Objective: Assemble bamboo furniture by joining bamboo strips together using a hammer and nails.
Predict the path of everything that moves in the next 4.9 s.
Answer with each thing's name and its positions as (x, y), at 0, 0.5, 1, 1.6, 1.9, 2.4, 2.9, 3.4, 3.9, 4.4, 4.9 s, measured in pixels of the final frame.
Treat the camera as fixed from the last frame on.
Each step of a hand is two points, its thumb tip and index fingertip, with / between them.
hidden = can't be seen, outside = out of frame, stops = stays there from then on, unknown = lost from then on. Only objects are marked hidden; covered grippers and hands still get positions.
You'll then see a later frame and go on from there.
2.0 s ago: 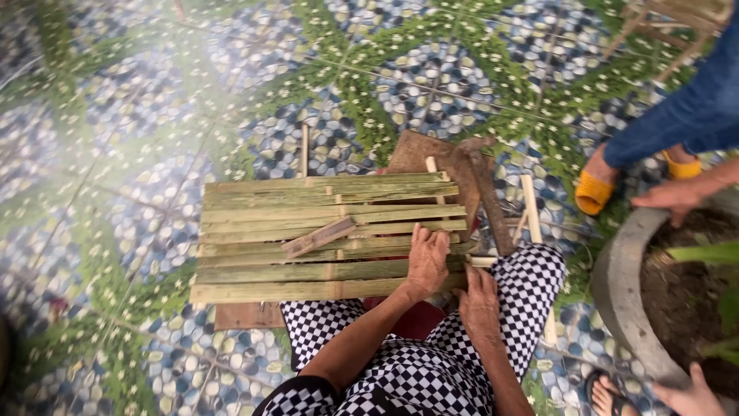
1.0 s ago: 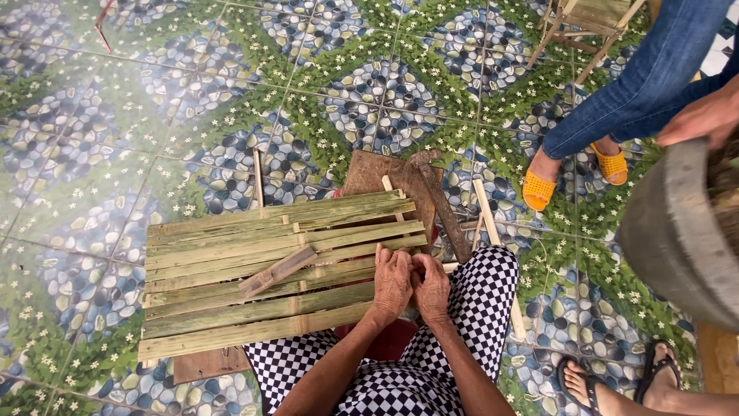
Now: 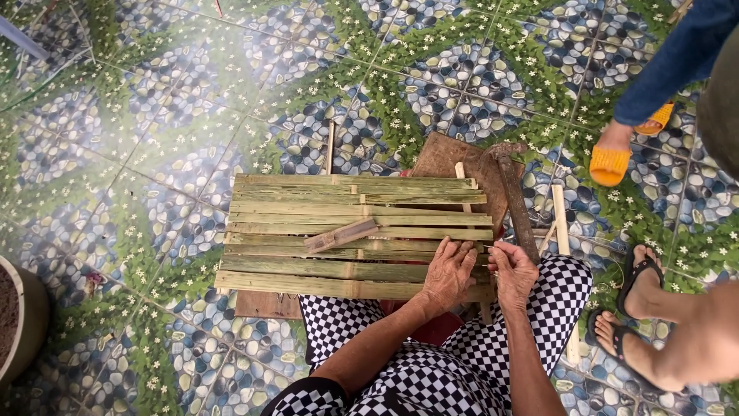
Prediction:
left hand: (476, 285)/(475, 252) (475, 285)/(472, 251) (475, 284)/(471, 251) (472, 269)/(472, 253) (475, 260)/(475, 256) (475, 259)/(474, 255) (483, 253)/(478, 259) (473, 258)/(475, 250) (484, 258)/(481, 260) stops
right hand: (494, 246)/(497, 242) (486, 240)/(487, 237) (482, 239)/(485, 238) (478, 241)/(481, 241) (478, 242)/(482, 244) (486, 244)/(484, 249) (485, 250)/(487, 249) (491, 247)/(494, 247) (487, 250)/(492, 250) stops

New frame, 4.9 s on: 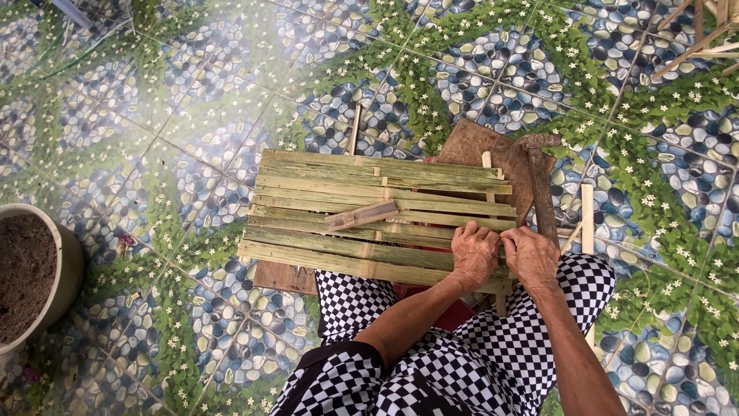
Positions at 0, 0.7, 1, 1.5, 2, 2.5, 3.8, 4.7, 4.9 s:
claw hammer with wooden handle: (542, 191) (542, 191) (542, 191) (539, 190) (560, 182) (552, 267) (516, 305) (514, 303) (525, 298)
left hand: (497, 242)/(494, 246) (496, 241)/(492, 244) (498, 241)/(492, 244) (495, 242)/(490, 245) (492, 242)/(489, 248) (480, 257)/(493, 246) (479, 259)/(488, 253) (483, 250)/(489, 251) (482, 251)/(489, 251)
right hand: (504, 237)/(502, 237) (500, 237)/(501, 238) (500, 235)/(501, 237) (535, 222)/(555, 211) (550, 210)/(557, 215) (528, 296)/(527, 289) (501, 335)/(507, 330) (502, 333)/(506, 333) (508, 326)/(512, 325)

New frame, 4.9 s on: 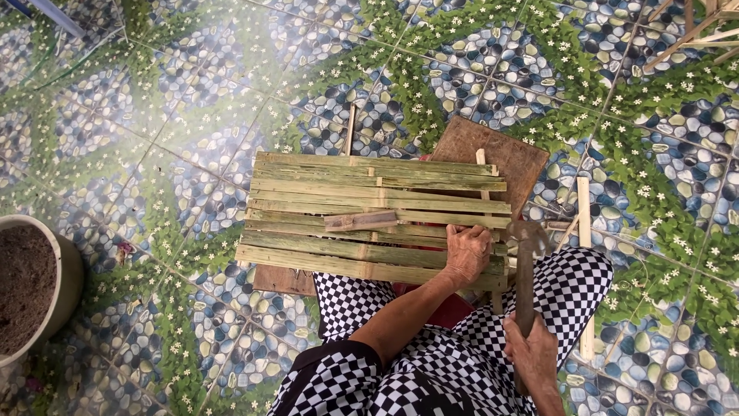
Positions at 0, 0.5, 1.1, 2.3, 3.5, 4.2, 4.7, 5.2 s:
claw hammer with wooden handle: (524, 291) (519, 297) (515, 300) (510, 299) stops
left hand: (480, 246)/(486, 245) (483, 239)/(489, 234) (476, 246)/(487, 235) (478, 240)/(490, 230) (485, 233)/(485, 229) (480, 225)/(486, 226) stops
right hand: (508, 320)/(512, 319) (502, 324)/(503, 321) (499, 325)/(499, 324) (494, 323)/(495, 323) stops

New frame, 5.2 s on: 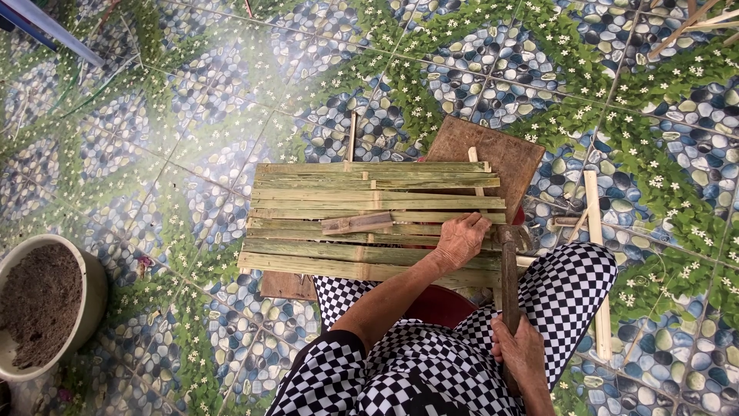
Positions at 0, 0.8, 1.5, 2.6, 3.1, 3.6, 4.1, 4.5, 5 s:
claw hammer with wooden handle: (509, 294) (510, 289) (510, 286) (508, 289) (518, 284) (522, 285) (518, 284) stops
left hand: (475, 227)/(483, 228) (486, 227)/(487, 228) (490, 225)/(486, 227) (489, 225)/(489, 223) (488, 226)/(488, 225) (489, 226)/(488, 225) (478, 240)/(487, 222) (488, 255)/(486, 219) (496, 273)/(482, 220)

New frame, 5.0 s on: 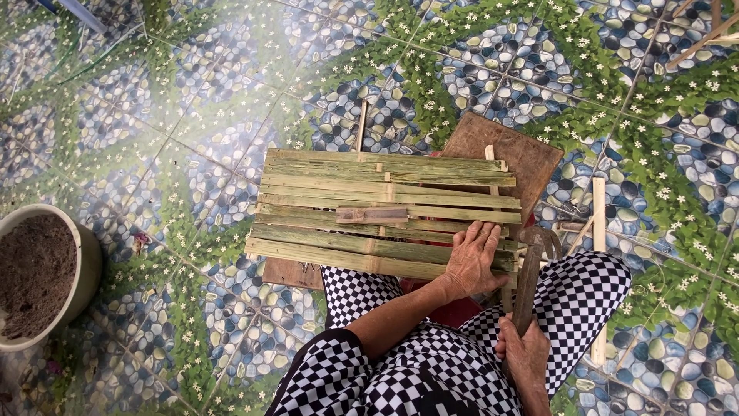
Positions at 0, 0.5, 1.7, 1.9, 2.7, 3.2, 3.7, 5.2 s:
left hand: (508, 281)/(498, 226) (492, 292)/(496, 231) (488, 292)/(496, 232) (490, 291)/(496, 232) (487, 290)/(497, 230) (489, 290)/(497, 230) (488, 290)/(497, 232) (494, 291)/(498, 234)
right hand: (503, 317)/(502, 318) (501, 315)/(501, 318) (499, 315)/(501, 316) (500, 317)/(502, 317) (502, 313)/(504, 315) (513, 316)/(515, 313) (514, 316)/(517, 314) (516, 313)/(514, 323)

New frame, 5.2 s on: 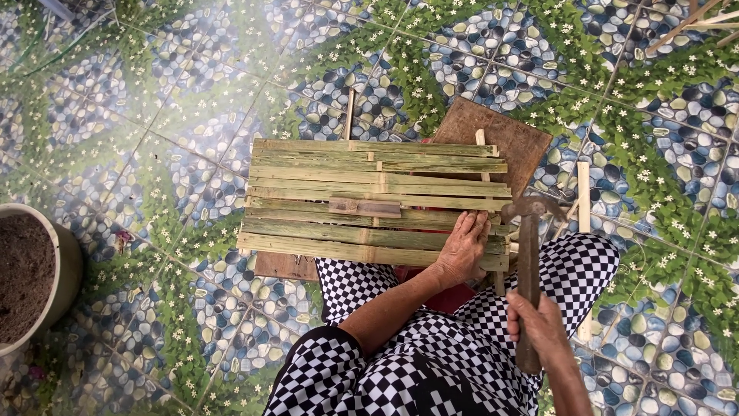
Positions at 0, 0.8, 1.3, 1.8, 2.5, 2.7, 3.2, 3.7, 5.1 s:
claw hammer with wooden handle: (528, 275) (570, 249) (566, 253) (581, 234) (531, 275) (529, 276) (555, 264) (524, 274) (525, 270)
right hand: (510, 296)/(508, 306) (564, 270)/(562, 278) (563, 267)/(562, 278) (573, 247)/(580, 265) (522, 303)/(517, 305) (515, 294)/(509, 296) (549, 282)/(541, 285) (511, 298)/(510, 299) (512, 291)/(511, 295)

